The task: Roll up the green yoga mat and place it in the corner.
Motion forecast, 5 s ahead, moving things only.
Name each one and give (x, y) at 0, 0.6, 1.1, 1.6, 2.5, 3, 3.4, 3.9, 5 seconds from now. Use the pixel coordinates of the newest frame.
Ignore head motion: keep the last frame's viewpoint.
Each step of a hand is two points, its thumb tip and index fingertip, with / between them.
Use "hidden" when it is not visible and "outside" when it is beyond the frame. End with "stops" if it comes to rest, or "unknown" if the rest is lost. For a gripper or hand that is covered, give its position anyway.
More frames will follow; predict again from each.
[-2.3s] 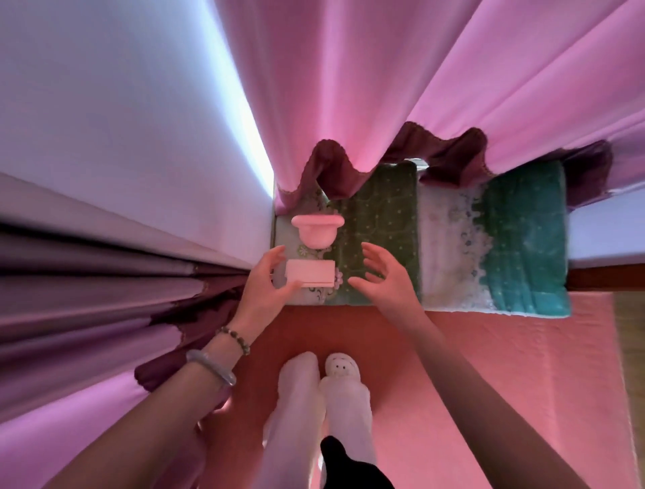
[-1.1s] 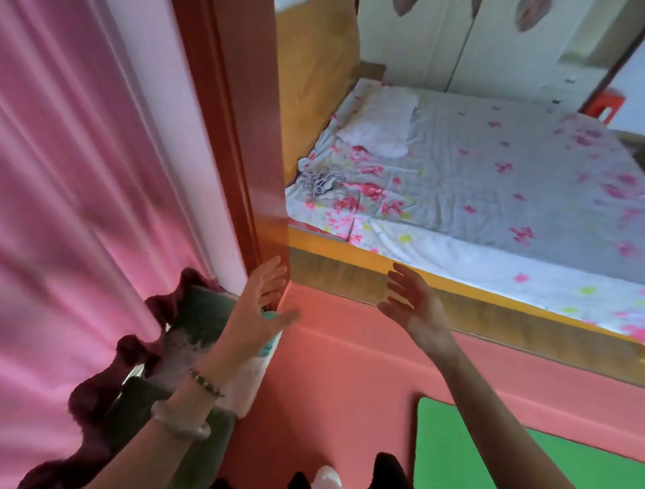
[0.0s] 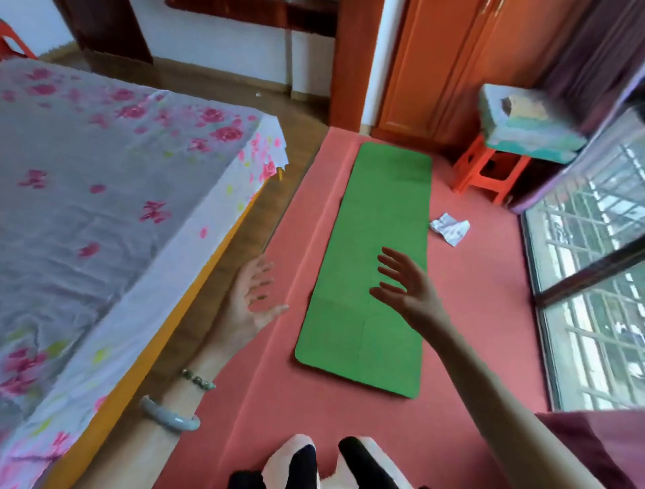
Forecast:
green yoga mat with blue underside: (375, 247) (375, 247) (375, 247) (375, 247) (366, 323) (369, 314) stops
left hand: (294, 308)/(270, 258) (383, 296)/(374, 256) (374, 317)/(368, 289) (345, 356)/(340, 339) (341, 357)/(340, 354) (341, 364)/(343, 348) (346, 354)/(348, 350) (343, 355)/(342, 344) (345, 336)/(340, 333)
right hand: (369, 293)/(380, 251) (456, 299)/(466, 269) (437, 318)/(440, 301) (385, 357)/(383, 348) (370, 373)/(371, 374) (369, 355)/(373, 354) (368, 368)/(371, 356) (379, 364)/(381, 360) (380, 351)/(384, 354)

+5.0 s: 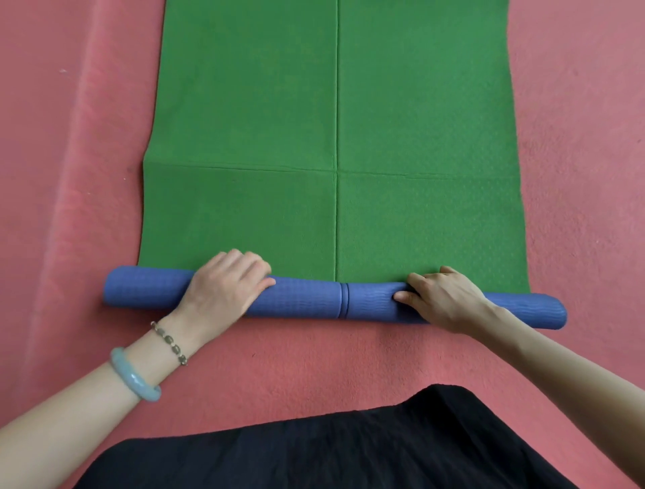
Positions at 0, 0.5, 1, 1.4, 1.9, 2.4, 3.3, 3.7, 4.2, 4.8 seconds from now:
green yoga mat with blue underside: (336, 166) (339, 162) (345, 129) (348, 113) (345, 88) (343, 72) (338, 56) (340, 59) (340, 23) outside
left hand: (274, 276)/(259, 268) (283, 304)/(289, 270) (287, 270)/(271, 244) (301, 271)/(294, 231) (306, 233)/(293, 200) (309, 242)/(299, 193) (310, 218)/(293, 173) (310, 203)/(300, 154) (321, 181)/(300, 145) (318, 184)/(300, 135)
right hand: (406, 298)/(415, 293) (396, 279)/(405, 266) (380, 288)/(378, 252) (377, 259)/(383, 232) (365, 262)/(380, 212) (372, 256)/(378, 198) (390, 223)/(372, 173) (406, 214)/(390, 167) (369, 179)/(381, 137) (358, 155)/(372, 124)

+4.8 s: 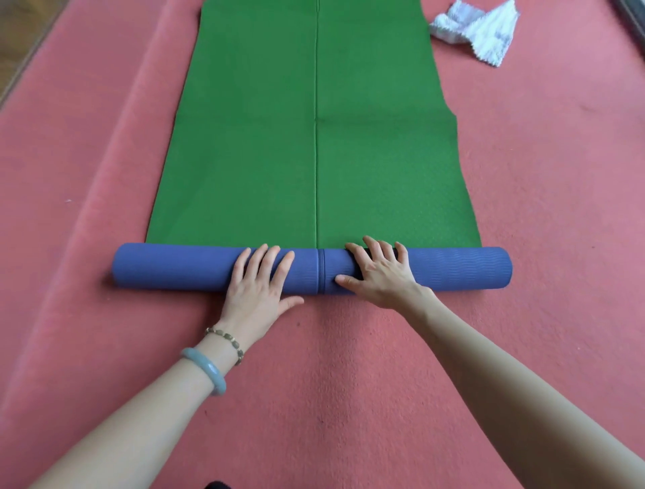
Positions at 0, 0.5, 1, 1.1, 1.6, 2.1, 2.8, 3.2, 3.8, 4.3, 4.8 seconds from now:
green yoga mat with blue underside: (315, 153) (315, 142) (317, 113) (316, 104) (313, 111) (315, 152) (311, 189) (311, 185) (311, 179) (311, 170) (311, 157)
left hand: (298, 299)/(281, 253) (302, 273)/(286, 240) (257, 299)/(266, 256) (259, 297)/(267, 252) (269, 282)/(259, 230) (270, 310)/(263, 270) (274, 365)/(261, 307) (276, 331)/(267, 295) (265, 328)/(271, 265) (265, 302)/(272, 249) (259, 298)/(246, 236)
right hand: (336, 273)/(348, 240) (346, 286)/(356, 250) (354, 272)/(350, 233) (354, 267)/(350, 230) (350, 270)/(349, 220) (376, 317)/(364, 269) (362, 348)/(348, 298) (379, 341)/(360, 283) (378, 316)/(349, 265) (408, 303)/(385, 252) (398, 279)/(370, 239)

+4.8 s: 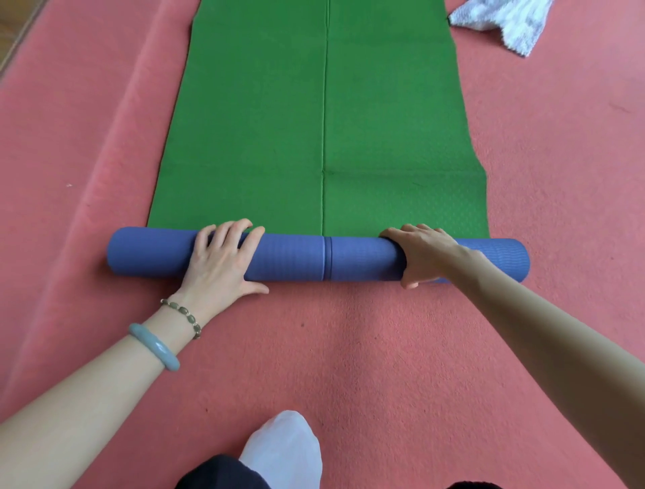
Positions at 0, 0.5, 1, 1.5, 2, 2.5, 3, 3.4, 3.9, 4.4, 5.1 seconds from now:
green yoga mat with blue underside: (324, 151) (322, 144) (324, 130) (322, 117) (323, 107) (322, 130) (321, 188) (319, 177) (320, 170) (320, 155) (323, 139)
left hand: (263, 296)/(252, 233) (264, 269)/(265, 215) (256, 254)/(250, 196) (254, 251)/(251, 185) (244, 233)/(250, 177) (232, 269)/(245, 221) (216, 358)/(239, 302) (217, 331)/(252, 270) (251, 343)/(254, 253) (256, 281)/(272, 219) (246, 265)/(247, 199)
right hand: (407, 284)/(381, 240) (416, 281)/(395, 215) (404, 260)/(395, 204) (408, 249)/(392, 193) (396, 239)/(385, 183) (403, 275)/(388, 223) (414, 367)/(390, 305) (394, 350)/(377, 274) (394, 316)/(368, 262) (390, 293)/(383, 225) (395, 268)/(378, 205)

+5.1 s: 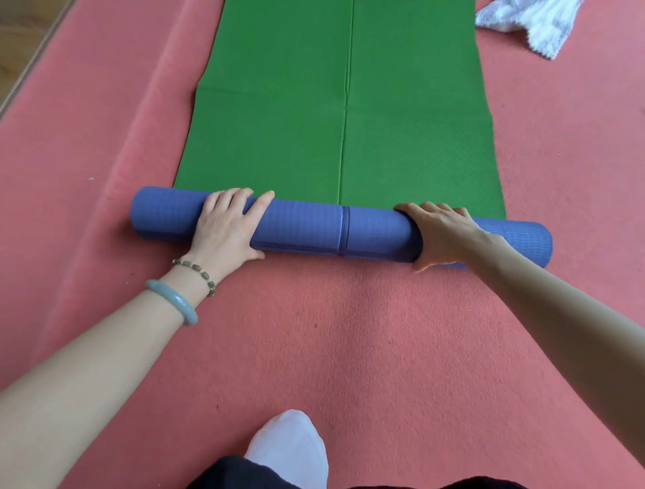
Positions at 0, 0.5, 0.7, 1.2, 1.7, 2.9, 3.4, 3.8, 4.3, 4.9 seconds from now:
green yoga mat with blue underside: (344, 139) (342, 156) (339, 181) (338, 190) (340, 182) (344, 146) (345, 135) (346, 128) (342, 126) (346, 184)
left hand: (261, 263)/(264, 197) (247, 292)/(255, 234) (234, 335)/(245, 271) (243, 339)/(262, 270) (252, 318)/(266, 231) (260, 269)/(268, 209) (265, 243)/(277, 177) (260, 226)/(276, 159) (266, 238)/(275, 175) (234, 329)/(259, 260)
right hand: (412, 272)/(396, 207) (414, 303)/(397, 243) (415, 341)/(395, 279) (420, 346)/(396, 274) (420, 340)/(408, 269) (414, 276)/(402, 216) (421, 264)/(399, 204) (401, 237)/(393, 169) (399, 246)/(390, 177) (410, 345)/(394, 272)

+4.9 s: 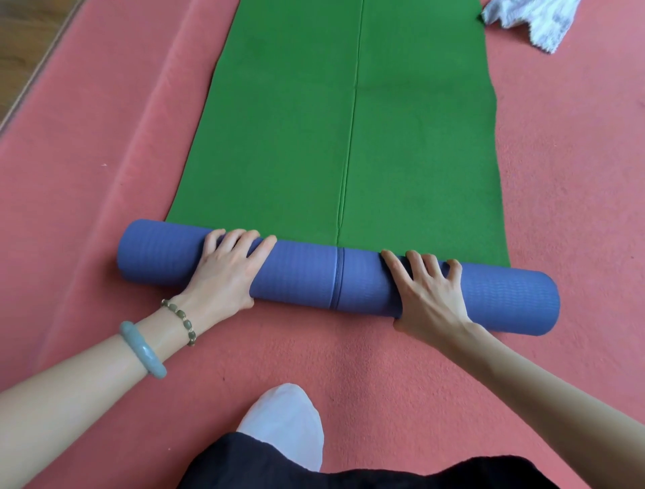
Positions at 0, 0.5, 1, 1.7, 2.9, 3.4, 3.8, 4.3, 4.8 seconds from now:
green yoga mat with blue underside: (347, 169) (348, 169) (351, 156) (352, 131) (353, 118) (351, 156) (354, 181) (355, 168) (356, 163)
left hand: (240, 307)/(264, 241) (250, 296)/(279, 235) (257, 294)/(275, 206) (274, 239)/(295, 173) (281, 214)/(290, 152) (260, 278)/(275, 215) (255, 309)/(276, 241) (264, 277)/(290, 216) (270, 265)/(284, 194)
right hand: (406, 324)/(392, 255) (399, 323)/(393, 252) (389, 290)/(387, 228) (409, 288)/(408, 213) (405, 231)/(403, 166) (410, 295)/(405, 232) (415, 333)/(407, 262) (401, 309)/(400, 224) (414, 310)/(417, 225)

